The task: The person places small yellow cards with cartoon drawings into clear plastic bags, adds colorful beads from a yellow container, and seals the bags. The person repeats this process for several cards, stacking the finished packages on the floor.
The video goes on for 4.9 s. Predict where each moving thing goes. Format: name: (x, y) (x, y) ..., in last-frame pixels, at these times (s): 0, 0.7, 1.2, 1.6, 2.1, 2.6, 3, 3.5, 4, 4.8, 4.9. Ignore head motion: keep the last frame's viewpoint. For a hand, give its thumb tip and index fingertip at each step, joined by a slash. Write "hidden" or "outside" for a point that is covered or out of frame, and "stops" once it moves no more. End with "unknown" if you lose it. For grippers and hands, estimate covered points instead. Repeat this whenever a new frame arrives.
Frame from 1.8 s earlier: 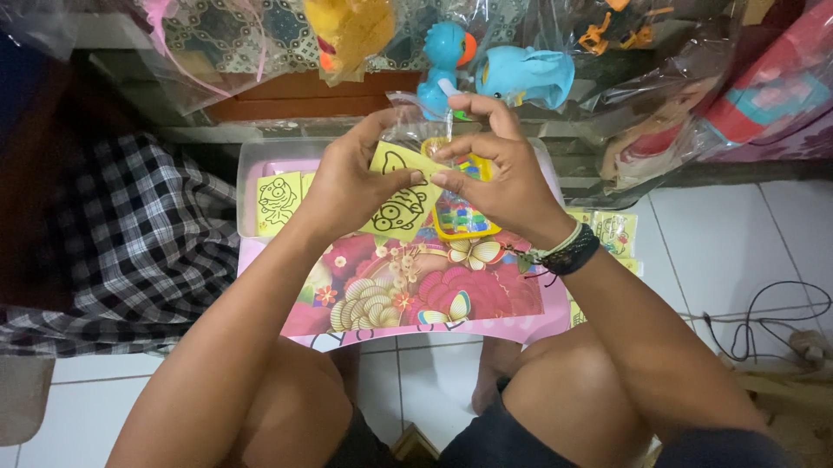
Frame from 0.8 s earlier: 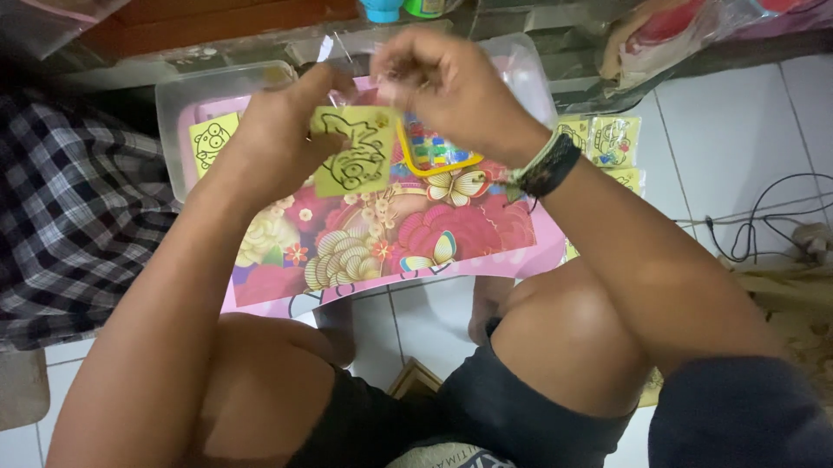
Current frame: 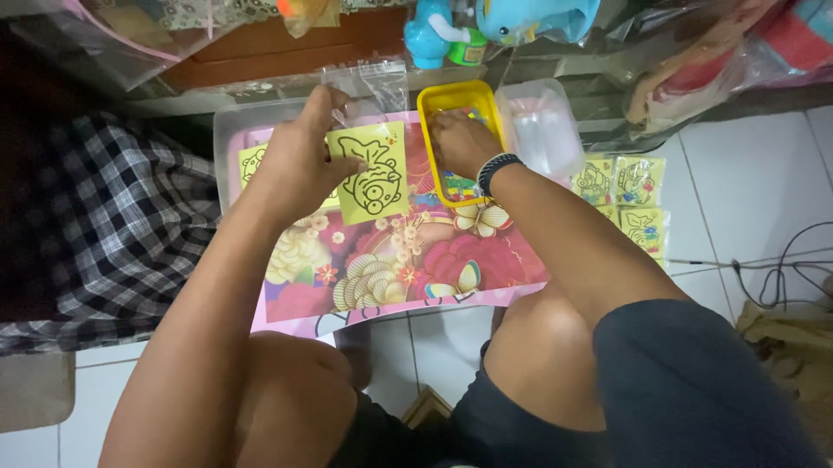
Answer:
yellow card with fish drawing: (370, 172) (398, 168) (422, 182) (414, 185) (397, 197) (381, 174) (294, 122) (308, 111) (299, 117) (377, 133) (401, 132)
clear plastic zip bag: (368, 140) (401, 140) (427, 162) (418, 166) (401, 180) (380, 155) (291, 91) (307, 87) (297, 93) (379, 103) (408, 102)
strip of colorful beads: hidden (507, 43) (470, 103) (455, 126) (421, 180) (392, 186) (298, 136) (313, 122) (306, 130) (386, 145) (411, 145)
left hand: (360, 165)/(343, 114) (387, 159)/(393, 110) (412, 175)/(427, 136) (407, 182)/(419, 137) (399, 174)/(407, 147) (367, 159)/(373, 119) (254, 124)/(262, 79) (281, 112)/(272, 66) (274, 116)/(257, 74) (358, 121)/(344, 90) (385, 121)/(379, 92)
right hand: (424, 151)/(422, 134) (519, 45)/(521, 33) (469, 104)/(467, 102) (459, 124)/(456, 123) (433, 139)/(425, 146) (402, 113)/(403, 120) (392, 96)/(392, 100) (361, 129)/(378, 141) (369, 126)/(374, 135) outside/(463, 8) (463, 3)/(462, 12)

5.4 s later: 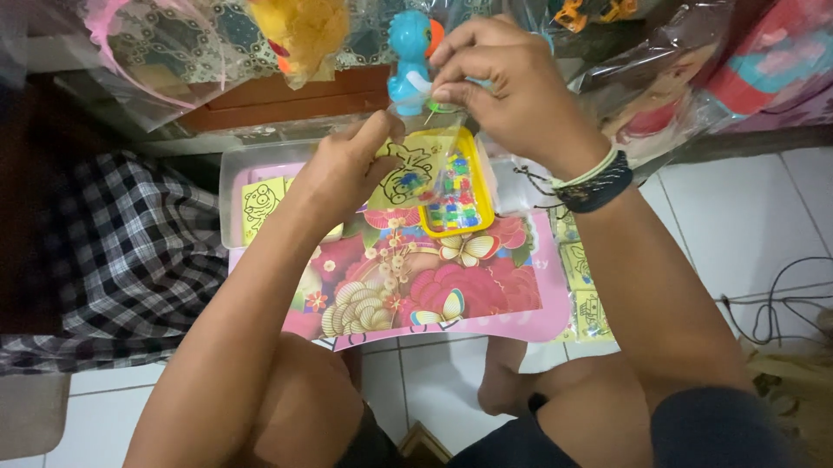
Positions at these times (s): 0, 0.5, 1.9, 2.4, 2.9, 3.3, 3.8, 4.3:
clear plastic zip bag: (414, 151) (397, 146) (408, 157) (412, 149) (421, 153) (396, 139) (411, 152) (409, 155)
strip of colorful beads: (411, 183) (397, 182) (416, 197) (409, 197) (417, 202) (400, 186) (405, 195) (408, 201)
thin wooden stick: (431, 114) (403, 127) hidden hidden hidden hidden hidden hidden
left hand: (394, 163)/(391, 140) (378, 164)/(371, 142) (397, 173)/(374, 71) (384, 124)/(392, 128) (401, 157)/(418, 142) (372, 132)/(386, 110) (398, 151)/(406, 130) (392, 154)/(401, 119)
right hand: (435, 85)/(438, 94) (403, 107)/(408, 114) (438, 140)/(434, 145) (449, 127)/(426, 150) (466, 119)/(448, 145) (454, 136)/(464, 86) (439, 152)/(438, 130) (443, 148)/(442, 124)

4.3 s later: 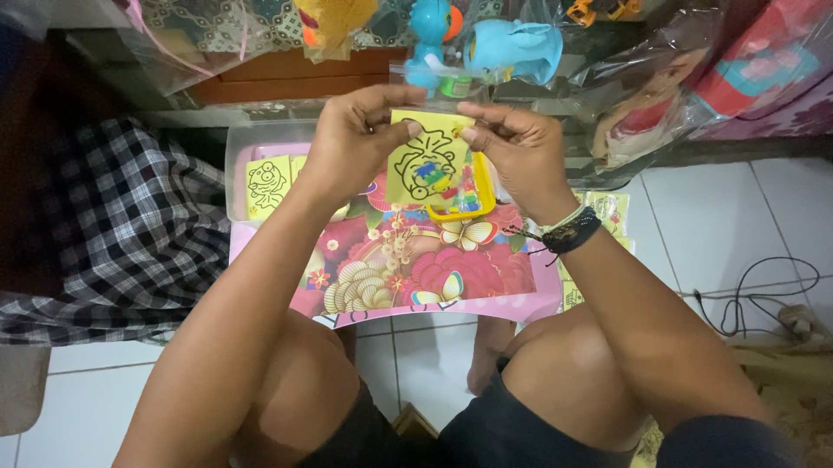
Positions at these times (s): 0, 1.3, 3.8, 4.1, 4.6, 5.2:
yellow card with fish drawing: (426, 157) (432, 168) (603, 258) (603, 258) hidden hidden
clear plastic zip bag: (431, 134) (433, 162) (604, 256) (604, 256) hidden hidden
strip of colorful beads: (428, 177) (437, 184) (604, 268) (604, 268) hidden hidden
left hand: (415, 132)/(426, 98) (418, 133)/(401, 145) (386, 199)/(385, 191) (396, 228)/(399, 207) (355, 207)/(363, 187) (327, 205)/(334, 184)
right hand: (463, 129)/(463, 106) (469, 130)/(481, 136) (619, 253)/(620, 248) (638, 176)/(636, 169) (518, 161)/(508, 160) (497, 156)/(493, 153)

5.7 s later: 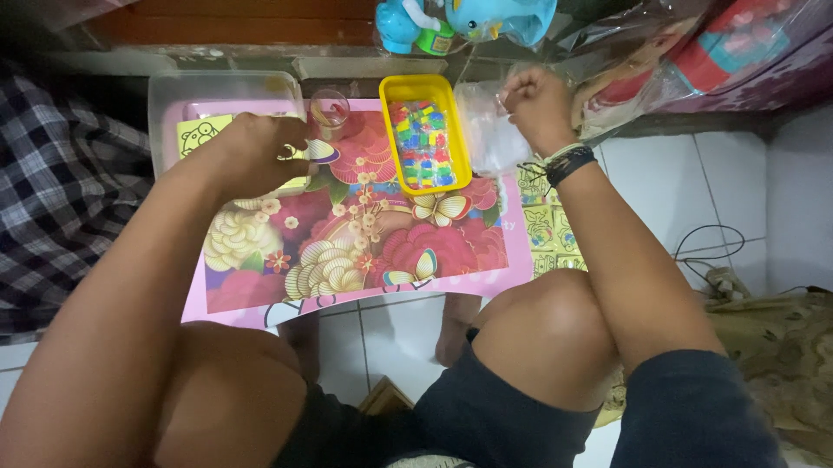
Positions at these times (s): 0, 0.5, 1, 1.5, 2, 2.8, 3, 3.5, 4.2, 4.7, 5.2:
clear plastic zip bag: (492, 117) (380, 133) (413, 114) (407, 137) (402, 144) (385, 156) (377, 150) (390, 149) (399, 145) (245, 115) (184, 101)
yellow card with car drawing: (289, 169) (289, 169) (289, 169) (289, 169) (289, 169) (289, 169) (289, 169) (289, 169) (289, 169) (289, 169) (273, 153)
left hand: (312, 168)/(311, 136) (404, 169)/(388, 51) (389, 140)/(393, 130) (400, 139)/(406, 133) (389, 127)/(379, 133) (417, 132)/(400, 128) (412, 129)/(395, 126) (416, 135)/(403, 128) (390, 146)/(411, 95) (220, 127)/(236, 111) (147, 123)/(158, 104)
right hand: (511, 98)/(505, 93) (417, 129)/(406, 132) (442, 85)/(443, 77) (440, 88)/(433, 78) (427, 128)/(428, 89) (437, 91)/(429, 72) (441, 93)/(444, 36) (420, 138)/(424, 116) (412, 130)/(421, 128) (347, 120)/(333, 107) (278, 182)/(280, 131)

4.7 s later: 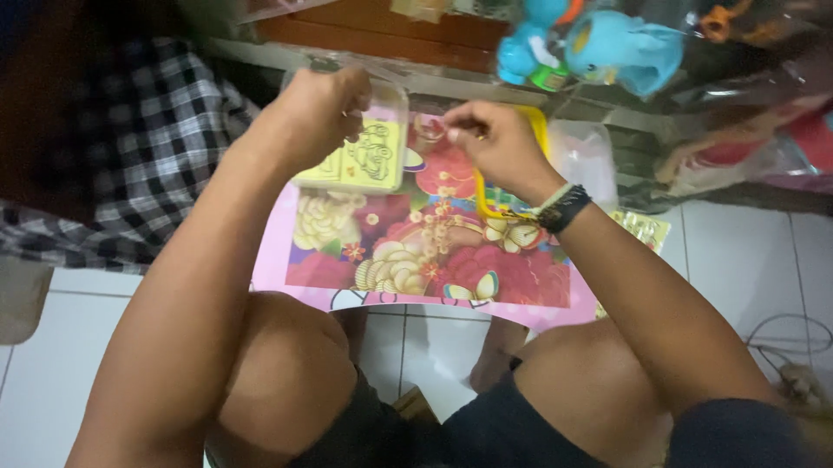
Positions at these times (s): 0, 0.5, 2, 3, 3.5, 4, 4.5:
clear plastic zip bag: (364, 114) (319, 94) (433, 134) (469, 150) (475, 152) (477, 158) (484, 164)
yellow card with car drawing: (372, 153) (361, 150) (614, 35) (562, 105) (570, 110) (536, 138) (510, 170)
left hand: (341, 121)/(357, 110) (286, 107)/(299, 94) (429, 133)/(436, 128) (489, 148)/(497, 78) (490, 138)/(500, 84) (485, 148)/(500, 101) (486, 166)/(506, 122)
right hand: (449, 135)/(439, 120) (363, 178)/(375, 133) (608, 67)/(635, 108) (566, 117)/(577, 140) (577, 122)/(591, 140) (556, 136)/(555, 151) (525, 158)/(539, 175)

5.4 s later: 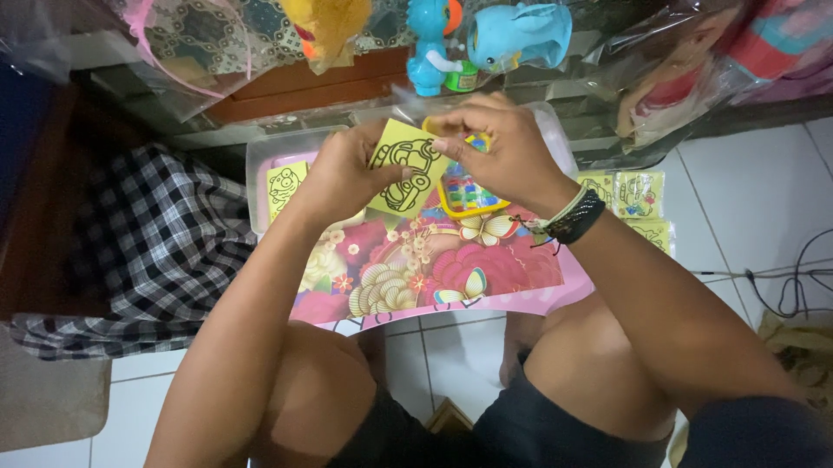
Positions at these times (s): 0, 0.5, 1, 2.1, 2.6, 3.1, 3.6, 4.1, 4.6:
clear plastic zip bag: (407, 156) (407, 169) (388, 180) (403, 168) (431, 192) (422, 194) (404, 192) (405, 184) (440, 185)
yellow card with car drawing: (406, 169) (404, 186) (385, 194) (401, 188) (430, 208) (420, 207) (404, 203) (403, 195) (438, 196)
strip of colorful beads: hidden hidden hidden (497, 136) (456, 153) (438, 174) (422, 171) (425, 164) (461, 203)
left hand: (412, 170)/(412, 151) (410, 172)/(408, 90) (389, 174)/(391, 145) (396, 171)/(404, 148) (432, 193)/(434, 162) (419, 194)/(417, 166) (411, 183)/(398, 163) (403, 165)/(402, 154) (431, 164)/(426, 166)
right hand: (435, 143)/(432, 127) (439, 143)/(449, 145) (471, 148)/(465, 153) (502, 112)/(487, 100) (446, 126)/(449, 119) (427, 154)/(434, 154) (424, 138)/(418, 141) (429, 151)/(435, 145) (452, 173)/(451, 145)

